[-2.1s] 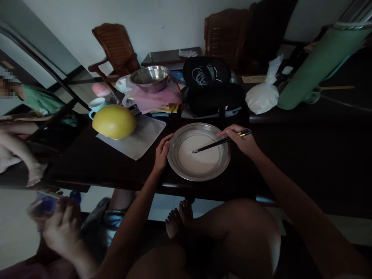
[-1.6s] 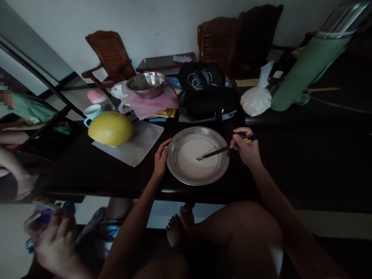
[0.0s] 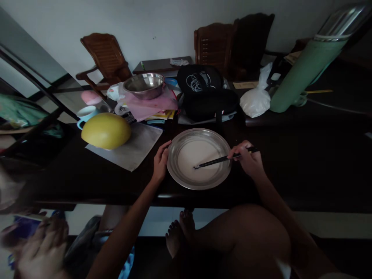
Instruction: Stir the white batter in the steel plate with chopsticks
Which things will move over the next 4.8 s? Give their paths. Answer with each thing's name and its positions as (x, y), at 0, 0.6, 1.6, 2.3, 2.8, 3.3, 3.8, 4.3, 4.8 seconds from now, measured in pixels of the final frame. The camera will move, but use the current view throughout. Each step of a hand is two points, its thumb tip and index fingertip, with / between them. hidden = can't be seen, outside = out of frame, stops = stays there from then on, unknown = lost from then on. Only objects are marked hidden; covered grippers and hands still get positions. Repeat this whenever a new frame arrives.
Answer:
pair of black chopsticks: (227, 158) (236, 153) (232, 159) (235, 153) (236, 156) (229, 158) (228, 155) (235, 156) (232, 160)
right hand: (240, 145)/(238, 153) (252, 142)/(245, 151) (245, 146)/(239, 158) (247, 145)/(238, 153) (248, 145)/(239, 155) (238, 149)/(232, 157) (236, 150)/(232, 156) (245, 145)/(238, 155) (243, 147)/(236, 159)

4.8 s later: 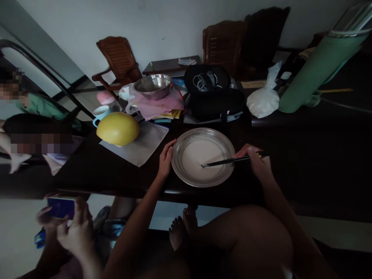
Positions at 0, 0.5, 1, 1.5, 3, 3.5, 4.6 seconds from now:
right hand: (246, 147)/(239, 159) (239, 151)/(234, 158) (242, 148)/(236, 155) (249, 145)/(241, 154) (241, 149)/(235, 155) (249, 146)/(242, 154) (237, 153)/(232, 159)

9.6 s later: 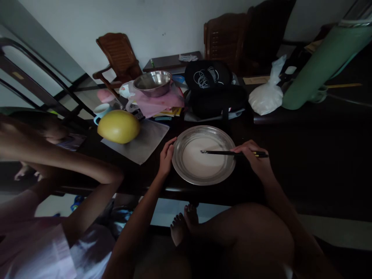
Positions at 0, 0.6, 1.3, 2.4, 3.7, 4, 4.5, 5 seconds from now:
pair of black chopsticks: (235, 153) (231, 159) (235, 158) (238, 157) (230, 159) (237, 158) (231, 159) (233, 155)

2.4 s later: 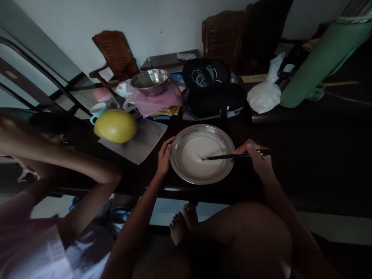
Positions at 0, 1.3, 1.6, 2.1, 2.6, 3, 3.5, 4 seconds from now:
pair of black chopsticks: (237, 156) (228, 158) (235, 157) (229, 158) (231, 153) (232, 153) (236, 155) (232, 157)
right hand: (245, 144)/(237, 155) (235, 151)/(229, 157) (244, 145)/(236, 155) (236, 150)/(230, 156) (237, 148)/(231, 153) (238, 147)/(232, 153) (244, 145)/(236, 154) (240, 147)/(234, 156)

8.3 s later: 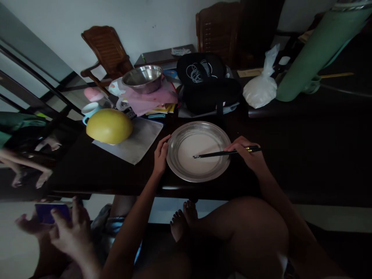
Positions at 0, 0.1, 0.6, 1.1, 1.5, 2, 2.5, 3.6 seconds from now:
pair of black chopsticks: (227, 153) (229, 149) (234, 151) (228, 154) (227, 153) (230, 149) (232, 152) (235, 151)
right hand: (234, 144)/(229, 152) (235, 142)/(230, 149) (242, 139)/(234, 149) (235, 143)/(230, 152) (233, 145)/(228, 152) (237, 142)/(231, 148) (239, 141)/(232, 151) (243, 139)/(235, 150)

